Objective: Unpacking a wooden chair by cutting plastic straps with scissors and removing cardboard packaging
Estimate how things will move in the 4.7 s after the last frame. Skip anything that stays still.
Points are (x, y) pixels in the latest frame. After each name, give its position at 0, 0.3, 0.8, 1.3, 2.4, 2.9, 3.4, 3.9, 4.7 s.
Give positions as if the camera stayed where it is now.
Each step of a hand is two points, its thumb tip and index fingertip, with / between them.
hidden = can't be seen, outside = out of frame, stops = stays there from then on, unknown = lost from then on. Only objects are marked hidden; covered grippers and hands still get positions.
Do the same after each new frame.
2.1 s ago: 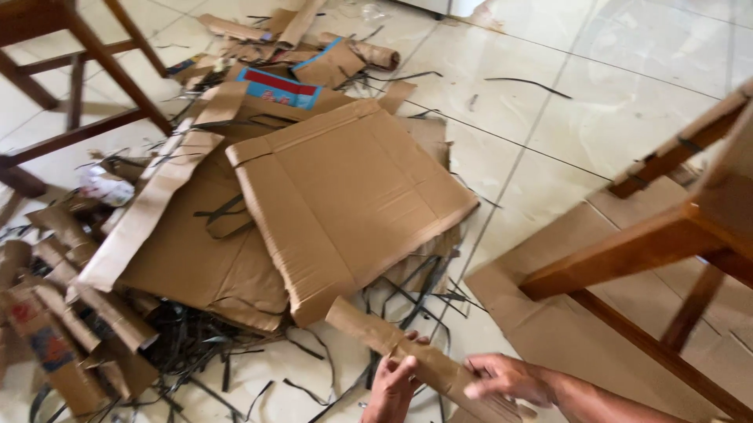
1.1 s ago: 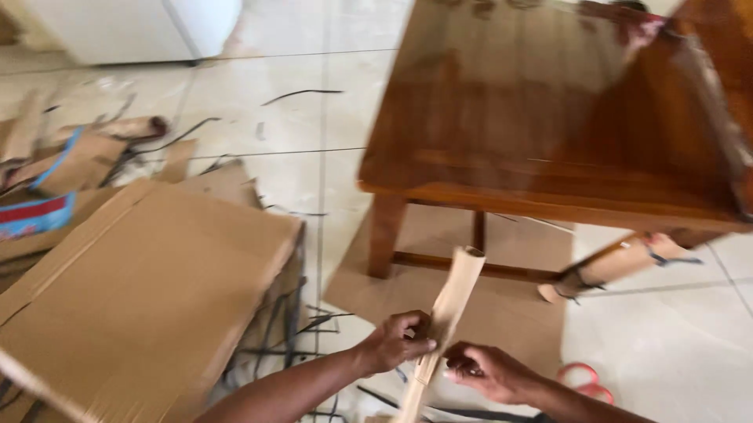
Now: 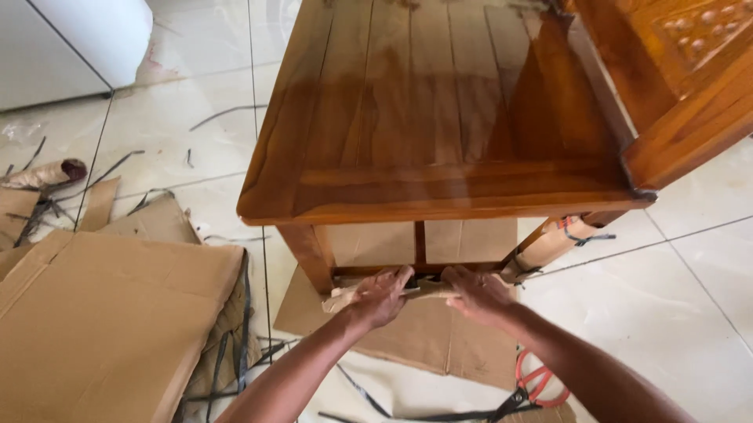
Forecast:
folded brown cardboard strip: (418, 289) (427, 289) (426, 271) (424, 271) (419, 275) (419, 277) (419, 272) stops
left hand: (402, 298)/(407, 283) (402, 299)/(402, 290) (401, 275)/(394, 260) (407, 269)/(390, 265) (389, 296)/(378, 267) (383, 306)/(381, 276) (371, 279)/(380, 272) (382, 281)/(384, 258) (363, 270)/(372, 255)
right hand: (451, 300)/(450, 283) (457, 294)/(461, 277) (464, 278)/(462, 253) (464, 270)/(447, 249) (473, 280)/(455, 260) (465, 281)/(458, 265) (464, 281)/(462, 263) (471, 282)/(462, 263) (478, 282)/(468, 258)

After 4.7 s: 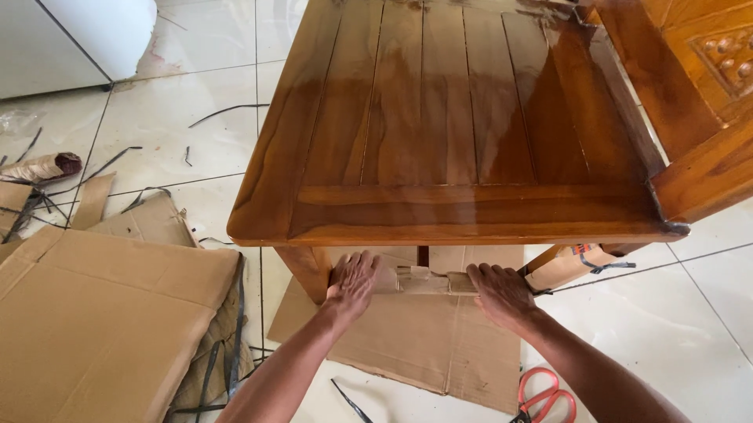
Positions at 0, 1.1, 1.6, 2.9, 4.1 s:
left hand: (363, 281)/(373, 266) (367, 291)/(363, 290) (368, 293)/(366, 295) (351, 327)/(362, 299) outside
right hand: (481, 297)/(473, 272) (442, 298)/(445, 271) (433, 295)/(438, 287) (426, 309)/(435, 266) (274, 381)/(271, 373)

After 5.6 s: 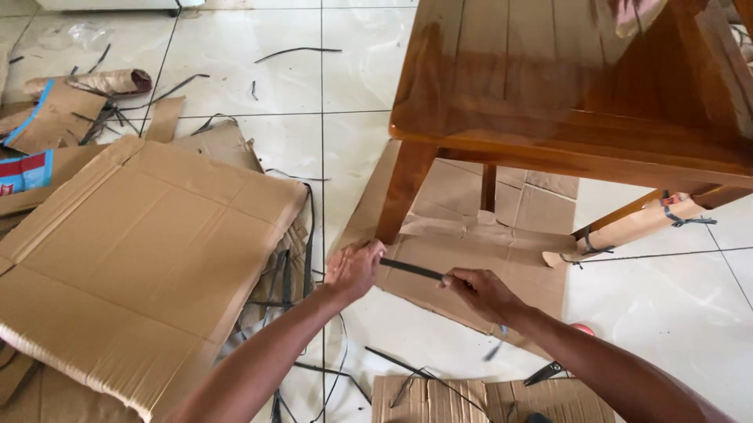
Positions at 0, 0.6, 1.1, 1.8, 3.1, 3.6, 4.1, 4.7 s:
folded brown cardboard strip: (480, 231) (480, 231) (477, 232) (455, 240) (492, 231) (496, 231) (506, 229) (506, 229)
black plastic strap: (429, 275) (507, 314) (552, 286) (525, 289) (558, 259) (564, 260) (580, 255) (583, 256)
left hand: (380, 251)/(382, 255) (500, 270)/(504, 267) (535, 239)/(532, 232) (511, 251)/(515, 240) (576, 236)/(560, 242) (572, 235)/(566, 242) (609, 222)/(616, 232) (551, 239)/(561, 240)
right hand: (447, 285)/(444, 292) (496, 301)/(489, 309) (550, 297)/(536, 295) (539, 261)/(541, 258) (560, 266)/(545, 266) (565, 266)/(561, 258) (561, 267)/(558, 258) (581, 249)/(568, 246)

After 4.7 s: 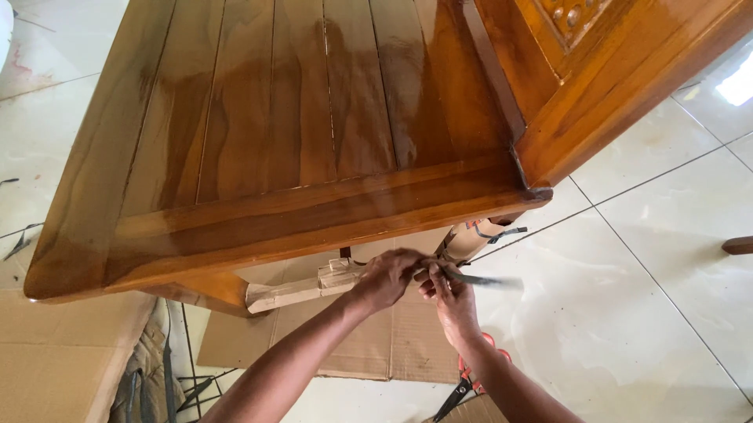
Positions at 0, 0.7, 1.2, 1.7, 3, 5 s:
black plastic strap: (441, 273) (421, 277) (435, 283) (444, 282) (425, 276) (414, 277)
left hand: (411, 262)/(421, 260) (411, 237)/(420, 258) (411, 257)/(416, 259) (439, 272)/(436, 269) (413, 270)/(416, 269) (411, 255)/(401, 241)
right hand: (432, 270)/(423, 268) (420, 303)/(416, 294) (414, 304)/(410, 292) (422, 297)/(419, 281) (416, 285)/(418, 278) (424, 289)/(417, 286)

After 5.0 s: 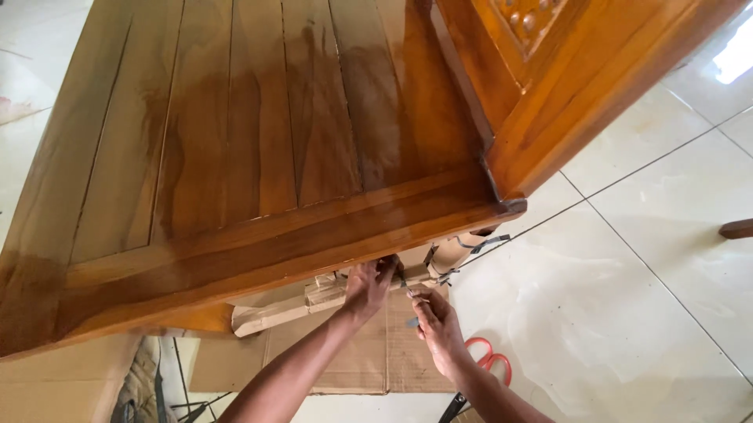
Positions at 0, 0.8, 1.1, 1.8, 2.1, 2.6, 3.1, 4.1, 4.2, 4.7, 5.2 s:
left hand: (401, 266)/(392, 250) (401, 286)/(399, 281) (398, 282)/(405, 280) (399, 287)/(400, 287) (397, 287)/(397, 284) (399, 280)/(399, 289) (400, 287)/(400, 288) (401, 282)/(401, 280) (400, 282)/(400, 279) (399, 286)/(395, 287) (401, 282)/(397, 286)
right hand: (415, 300)/(408, 297) (411, 291)/(405, 286) (397, 291)/(397, 289) (405, 286)/(406, 282) (405, 290)/(411, 280) (405, 287)/(404, 280) (407, 291)/(407, 280) (412, 294)/(406, 286) (410, 292)/(405, 286) (404, 295)/(402, 287) (407, 311)/(408, 307)

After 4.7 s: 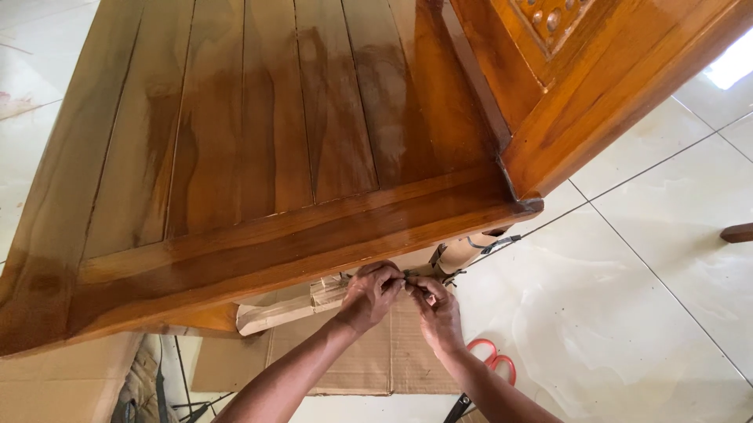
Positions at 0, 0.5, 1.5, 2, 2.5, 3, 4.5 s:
black plastic strap: (408, 280) (409, 290) (411, 296) (407, 305) (398, 283) (400, 278) (392, 282)
red-handled scissors: (475, 381) (475, 381) (475, 381) (475, 381) (468, 381) (473, 380) (422, 329)
left hand: (402, 282)/(398, 283) (404, 278)/(400, 282) (386, 255)/(393, 263) (405, 299)/(402, 295) (395, 294)/(393, 299) (388, 283)/(387, 286) (392, 286)/(392, 292)
right hand: (407, 291)/(405, 283) (411, 307)/(411, 303) (412, 319)/(414, 320) (404, 340)/(405, 344) (475, 377)/(462, 367) (485, 392)/(473, 368) (421, 320)/(400, 329)

